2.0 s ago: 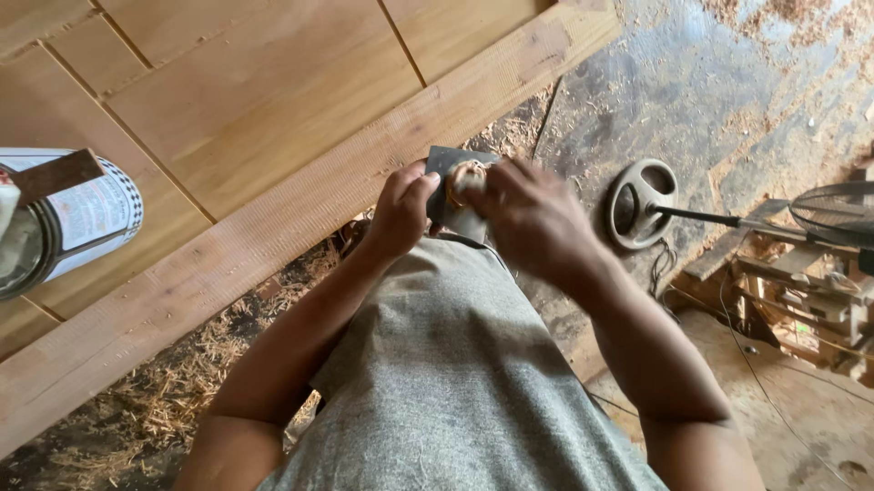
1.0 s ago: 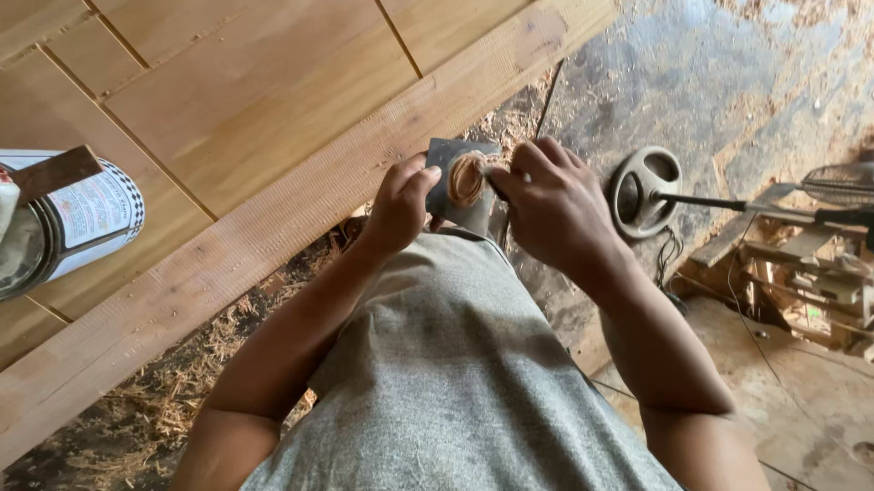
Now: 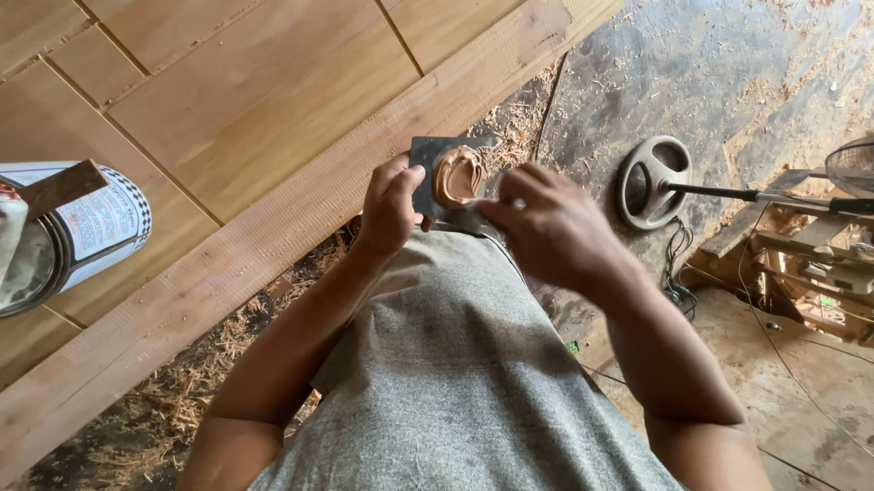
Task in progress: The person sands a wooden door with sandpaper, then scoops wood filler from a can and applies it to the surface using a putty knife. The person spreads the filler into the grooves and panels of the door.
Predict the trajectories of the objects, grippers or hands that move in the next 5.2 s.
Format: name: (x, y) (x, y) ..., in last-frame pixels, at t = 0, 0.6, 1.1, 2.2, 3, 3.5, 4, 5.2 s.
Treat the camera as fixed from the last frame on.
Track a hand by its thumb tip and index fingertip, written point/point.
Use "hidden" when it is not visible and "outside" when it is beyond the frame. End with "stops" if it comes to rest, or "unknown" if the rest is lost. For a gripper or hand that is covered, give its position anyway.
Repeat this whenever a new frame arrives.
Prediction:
wide metal scraper plate with filler: (451, 175) (460, 178) (467, 175) (472, 174) (487, 186) (482, 132) (491, 149) (447, 126)
small dark metal putty scraper: (481, 213) (495, 208) (536, 183) (532, 211) (544, 154) (534, 187) (605, 178) (535, 162)
left hand: (419, 172)/(430, 183) (430, 174)/(444, 178) (426, 164)/(438, 163) (423, 151)/(446, 150) (475, 161)/(470, 167) (445, 113)/(457, 149) (449, 168)/(466, 140) (414, 128)/(433, 109)
right hand: (482, 195)/(470, 194) (482, 189)/(469, 193) (527, 183)/(516, 168) (550, 201)/(531, 191) (545, 136)/(540, 132) (538, 170)/(526, 162) (612, 184)/(611, 162) (549, 166)/(530, 158)

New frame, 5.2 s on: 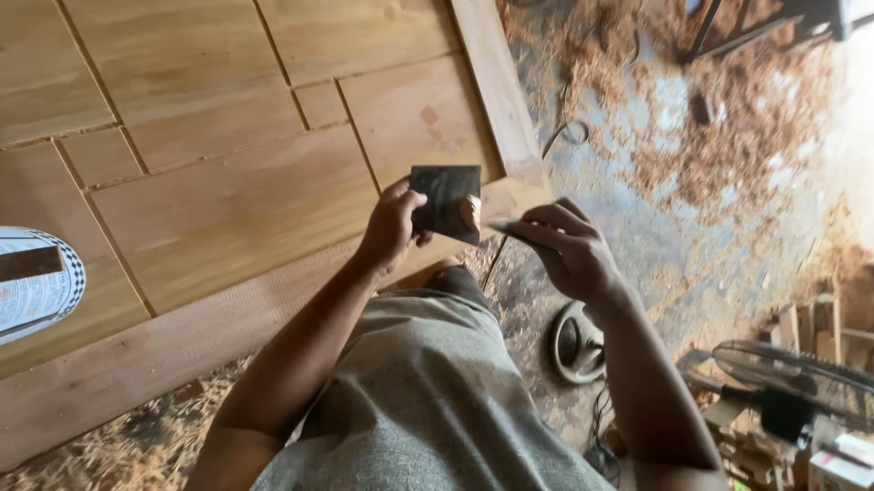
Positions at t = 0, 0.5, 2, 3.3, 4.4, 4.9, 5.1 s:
wide metal scraper plate with filler: (445, 202) (396, 172) (392, 211) (356, 222) (363, 217) (354, 224) (347, 228)
small dark metal putty scraper: (516, 232) (488, 211) (446, 155) (445, 150) (469, 130) (416, 174) (422, 177)
left hand: (420, 199)/(435, 188) (374, 176)/(384, 164) (367, 215)/(378, 200) (331, 234)/(340, 213) (339, 232)/(346, 210) (330, 238)/(338, 218) (323, 244)/(329, 221)
right hand: (527, 237)/(513, 228) (492, 205)/(473, 203) (460, 161)/(447, 149) (444, 163)/(433, 157) (480, 132)/(470, 128) (430, 170)/(417, 162) (427, 179)/(410, 169)

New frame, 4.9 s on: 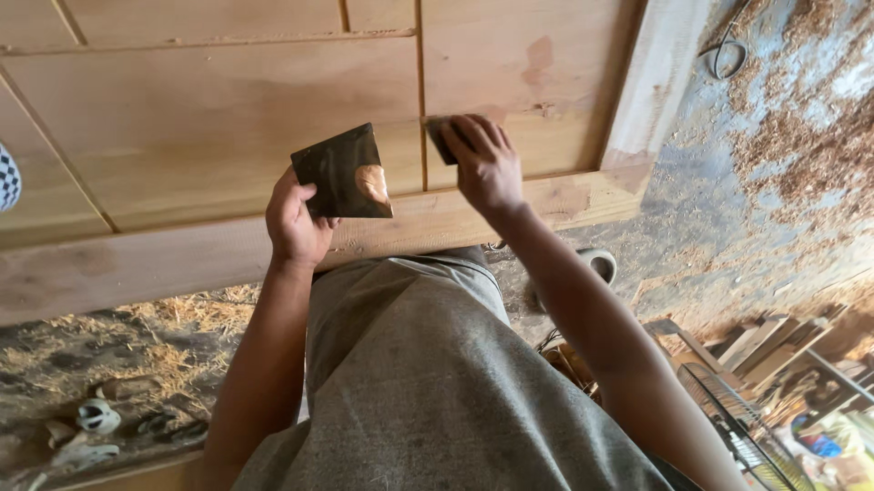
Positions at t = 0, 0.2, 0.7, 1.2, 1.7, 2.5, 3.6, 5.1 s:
wide metal scraper plate with filler: (343, 175) (331, 179) (333, 182) (314, 187) (313, 186) (279, 180) (266, 192) (346, 113)
small dark metal putty scraper: (447, 138) (452, 144) (418, 131) (423, 163) (446, 108) (375, 131) (370, 124) (387, 168)
left hand: (305, 184)/(324, 159) (292, 189)/(311, 161) (295, 195)/(312, 167) (278, 200)/(293, 172) (276, 202)/(290, 172) (248, 206)/(257, 175) (236, 213)/(247, 185) (309, 111)/(330, 107)
right hand: (466, 139)/(454, 122) (457, 149)/(442, 127) (432, 149)/(417, 126) (430, 154)/(419, 136) (444, 135)/(434, 112) (389, 145)/(369, 122) (382, 142)/(354, 120) (383, 155)/(364, 158)

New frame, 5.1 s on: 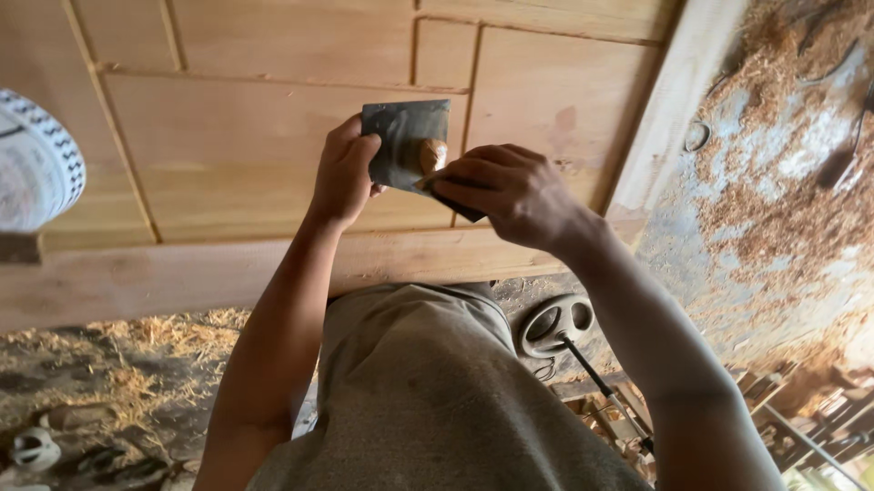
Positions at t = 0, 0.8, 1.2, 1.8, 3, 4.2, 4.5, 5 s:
wide metal scraper plate with filler: (406, 143) (417, 81) (422, 92) (418, 94) (412, 104) (390, 112) (383, 108) (384, 115)
small dark metal putty scraper: (453, 198) (588, 36) (628, 11) (605, 10) (542, 28) (510, 2) (483, 25) (464, 27)
left hand: (372, 139)/(391, 137) (382, 76)/(403, 63) (386, 89)/(403, 82) (382, 92)/(401, 84) (375, 101)/(394, 92) (355, 112)/(376, 98) (349, 110)/(367, 94) (348, 116)/(367, 101)
right hand: (450, 186)/(433, 188) (602, 30)/(591, 7) (636, 3)/outside (609, 6)/outside (563, 13)/(548, 2) (525, 7)/outside (497, 18)/outside (469, 24)/outside

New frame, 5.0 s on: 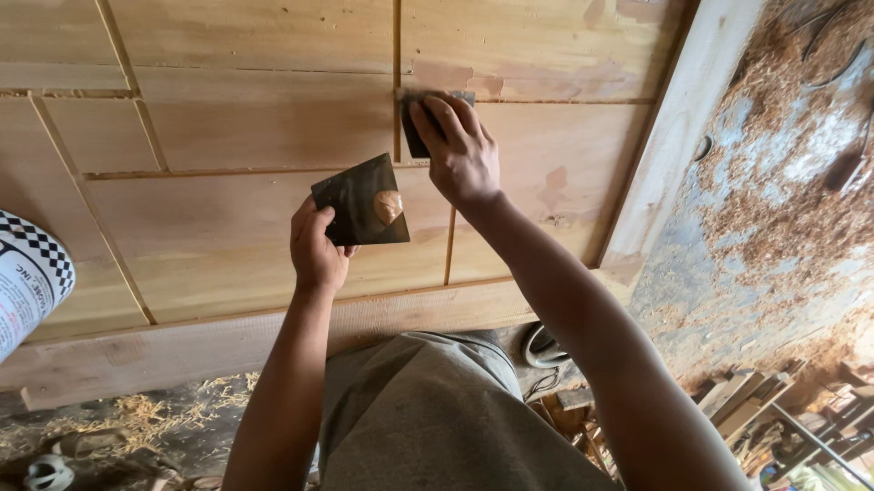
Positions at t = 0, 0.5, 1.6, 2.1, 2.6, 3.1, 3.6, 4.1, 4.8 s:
wide metal scraper plate with filler: (362, 203) (361, 203) (364, 200) (369, 200) (366, 197) (364, 195) (386, 202) (389, 198) (403, 194)
small dark metal putty scraper: (430, 121) (421, 106) (568, 80) (487, 77) (493, 36) (425, 92) (497, 72) (548, 129) (556, 114)
left hand: (328, 209)/(345, 192) (329, 209)/(345, 195) (332, 207)/(348, 193) (334, 204)/(354, 191) (332, 203)/(350, 189) (330, 198)/(350, 183) (352, 203)/(373, 188) (353, 198)/(375, 185) (369, 195)/(388, 182)
right hand: (435, 118)/(416, 93) (427, 115)/(404, 89) (562, 80)/(545, 65) (501, 69)/(490, 56) (510, 53)/(489, 33) (452, 103)/(428, 88) (508, 109)/(505, 75) (554, 124)/(535, 109) (553, 117)/(547, 99)

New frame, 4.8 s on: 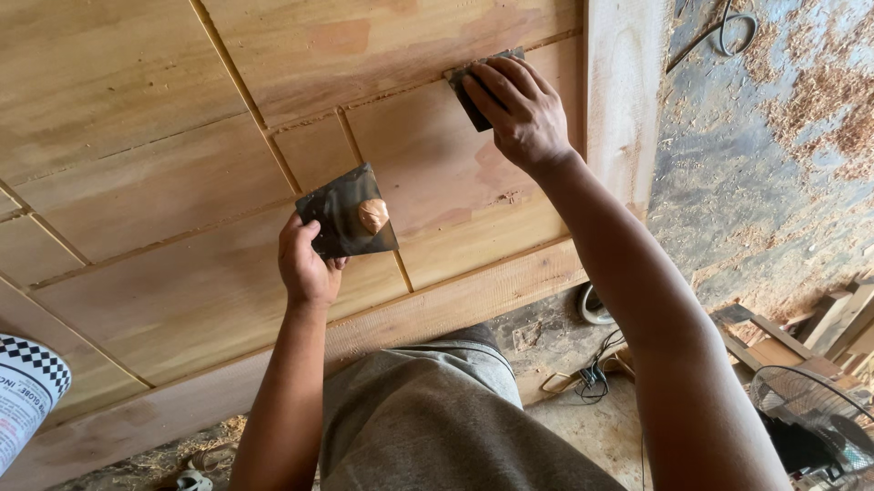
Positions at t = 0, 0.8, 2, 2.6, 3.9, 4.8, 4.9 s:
wide metal scraper plate with filler: (348, 214) (353, 221) (417, 214) (438, 202) (382, 185) (335, 242) (310, 252)
small dark metal putty scraper: (481, 90) (475, 79) (517, 226) (543, 226) outside (338, 127) (321, 117)
left hand: (312, 225)/(330, 206) (319, 229)/(336, 212) (388, 215)/(407, 197) (406, 190)/(424, 186) (349, 188)/(367, 168) (309, 253)/(320, 240) (285, 265)/(294, 252)
right hand: (480, 94)/(465, 77) (502, 70)/(469, 67) (525, 225)/(520, 211) (543, 216)/(544, 201) outside (360, 128)/(344, 118) (335, 120)/(320, 113)

